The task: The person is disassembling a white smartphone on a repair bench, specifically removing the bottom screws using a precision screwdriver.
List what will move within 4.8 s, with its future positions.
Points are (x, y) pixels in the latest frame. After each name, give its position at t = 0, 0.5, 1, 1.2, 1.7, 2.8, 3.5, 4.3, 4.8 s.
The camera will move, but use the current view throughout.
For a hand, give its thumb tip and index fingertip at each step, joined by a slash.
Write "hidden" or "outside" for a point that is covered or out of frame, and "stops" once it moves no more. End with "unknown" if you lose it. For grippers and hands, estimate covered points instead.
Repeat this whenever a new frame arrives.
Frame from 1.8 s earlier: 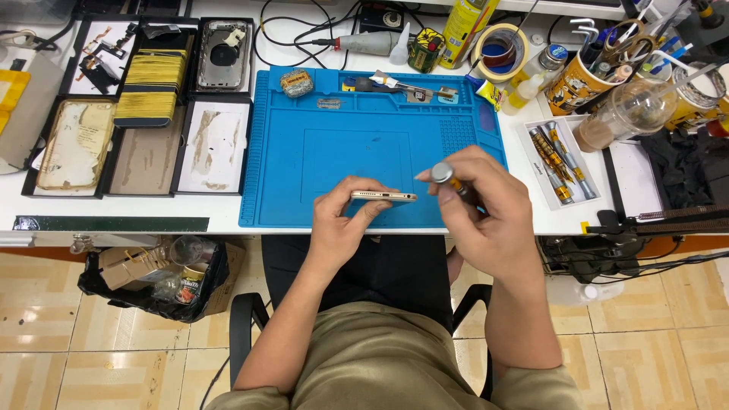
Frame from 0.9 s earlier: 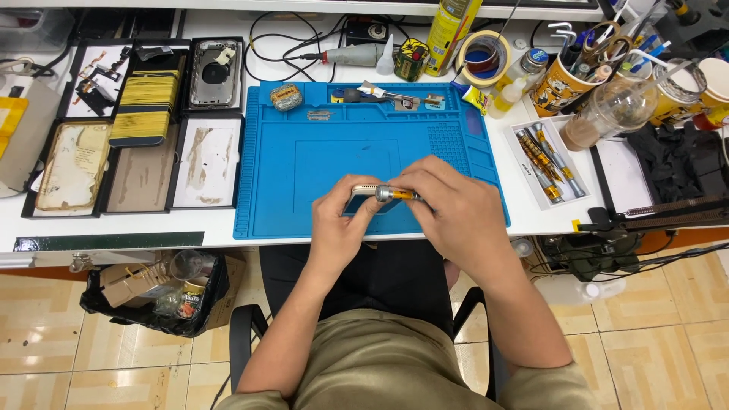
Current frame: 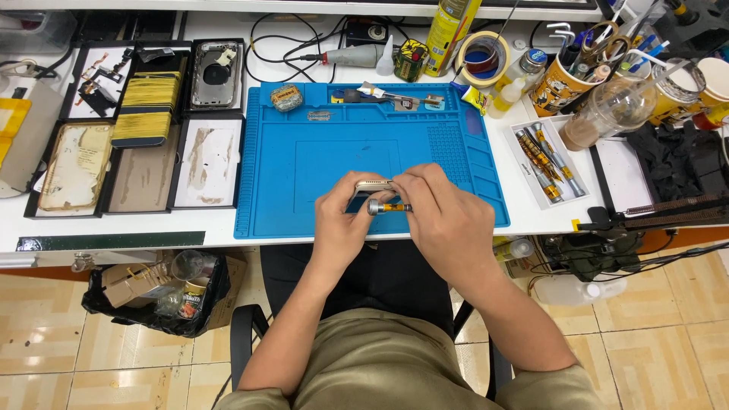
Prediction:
white smartphone: (378, 187) (384, 189) (400, 191) (402, 192) (403, 192) (396, 184) (395, 183) (393, 182) (378, 189)
orange and silver precision screwdriver: (394, 207) (408, 212) (455, 192) (450, 195) (434, 203) (431, 175) (426, 177) (424, 170) (509, 124)
left hand: (386, 191)/(387, 185) (392, 193)/(394, 186) (406, 196)/(405, 189) (409, 197)/(408, 190) (409, 198)/(408, 190) (402, 187)/(400, 181) unknown
right hand: (398, 180)/(401, 183) (410, 181)/(411, 183) (434, 189)/(424, 181) (438, 194)/(426, 184) (443, 201)/(427, 189) (431, 180)/(419, 172) (434, 184)/(420, 174) (429, 173)/(417, 165) (496, 127)/(504, 126)

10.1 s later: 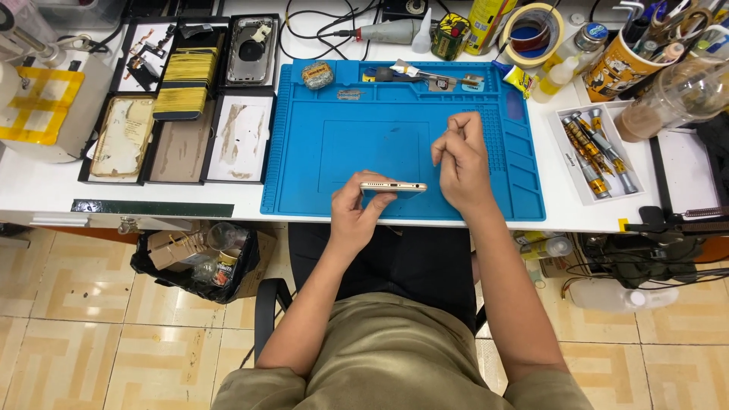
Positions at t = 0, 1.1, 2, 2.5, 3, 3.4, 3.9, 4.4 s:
white smartphone: (394, 187) (391, 184) (392, 191) (389, 188) (391, 191) (392, 194) (392, 189) (381, 168)
metal razor blade: (349, 95) (349, 95) (349, 95) (349, 95) (349, 95) (342, 93) (351, 69) (401, 150)
left hand: (395, 192)/(391, 185) (394, 187)/(390, 185) (396, 193)/(392, 189) (396, 192)/(394, 188) (390, 196)/(388, 187) (390, 196)/(389, 188) (390, 194)/(389, 185) (390, 169)/(361, 130)
right hand: (449, 133)/(441, 162) (461, 134)/(457, 166) (451, 133)/(446, 168) (498, 120)/(475, 112) (348, 96)/(344, 89) (344, 95)/(347, 89) (352, 69)/(352, 63) (413, 139)/(406, 134)

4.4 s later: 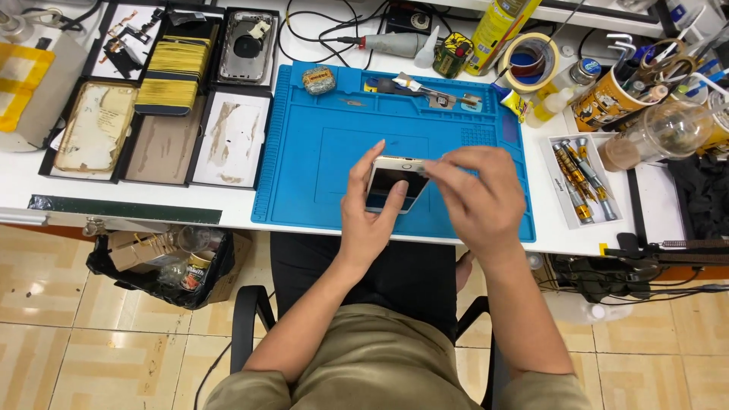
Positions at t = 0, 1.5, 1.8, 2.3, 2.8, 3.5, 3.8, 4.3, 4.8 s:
white smartphone: (395, 183) (394, 190) (395, 193) (393, 198) (393, 199) (397, 197) (402, 195) stops
metal razor blade: (421, 169) (402, 178) (402, 181) (400, 194) (401, 195) (404, 191) (405, 188) (401, 195) (410, 194)
left hand: (404, 185)/(378, 144) (427, 199)/(385, 163) (426, 201)/(384, 168) (427, 206)/(383, 182) (428, 207)/(381, 211) (425, 207)/(390, 198) (428, 208)/(395, 192) (423, 210)/(389, 195) (431, 211)/(389, 195)
right hand: (433, 158)/(430, 154) (415, 172)/(404, 171) (414, 174)/(407, 175) (409, 194)/(406, 193) (408, 197)/(405, 196) (411, 193)/(408, 193) (413, 191)/(410, 190) (410, 198)/(407, 198) (419, 200)/(416, 201)

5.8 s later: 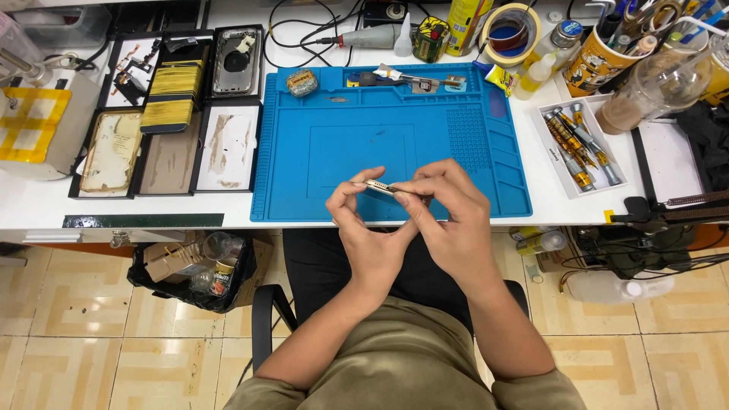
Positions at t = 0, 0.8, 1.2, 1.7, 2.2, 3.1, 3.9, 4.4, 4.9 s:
white smartphone: (384, 195) (379, 186) (370, 189) (377, 193) (390, 193) (413, 199) (421, 195) (402, 197) (386, 197)
metal razor blade: (394, 189) (397, 181) (378, 181) (388, 188) (405, 188) (441, 201) (456, 197) (432, 200) (395, 195)
left hand: (424, 199)/(368, 194) (425, 201)/(366, 183) (418, 200)/(357, 177) (422, 200)/(364, 184) (430, 204)/(371, 186) (425, 206)/(385, 193) (411, 200)/(375, 193) (427, 204)/(379, 200) (415, 198)/(381, 200)
right hand: (397, 192)/(390, 189) (401, 183)/(397, 178) (384, 185)/(380, 179) (395, 191)/(391, 187) (409, 191)/(405, 186) (441, 199)/(440, 196) (456, 196)/(457, 196) (432, 197)/(431, 197) (401, 192)/(391, 187)

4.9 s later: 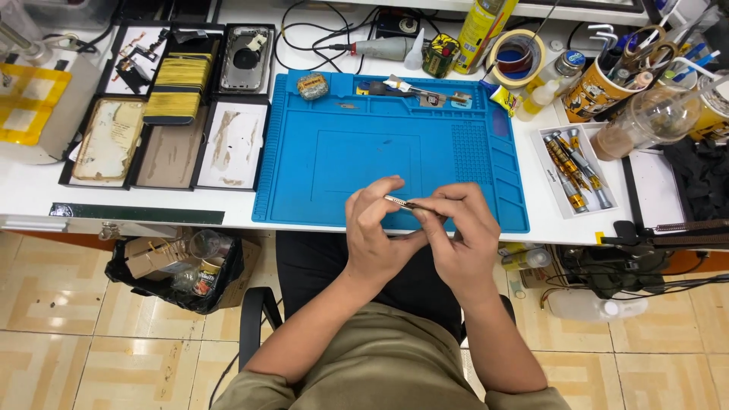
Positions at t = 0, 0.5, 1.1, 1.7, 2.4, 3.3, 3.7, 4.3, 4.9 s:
white smartphone: (403, 207) (385, 206) (384, 201) (388, 187) (399, 191) (397, 177) (404, 181) (405, 184) (412, 188)
metal razor blade: (411, 206) (391, 203) (415, 156) (354, 109) stops
dark blue pry pick: (376, 88) (376, 88) (376, 88) hidden hidden (441, 95) (441, 185) (436, 187) (436, 189)
left hand: (430, 210)/(399, 210) (410, 202)/(388, 212) (418, 200)/(384, 208) (417, 185)/(401, 191) (422, 187)/(415, 198) (423, 177)/(418, 180) (427, 180)/(424, 185) (425, 183)/(421, 187) (423, 186)/(419, 185)
right hand: (422, 203)/(413, 198) (398, 203)/(392, 198) (413, 155)/(406, 151) (356, 80)/(358, 81) (364, 72)/(370, 73) (434, 102)/(437, 93) (445, 186)/(452, 181) (438, 187)/(443, 184) (436, 190)/(441, 189)

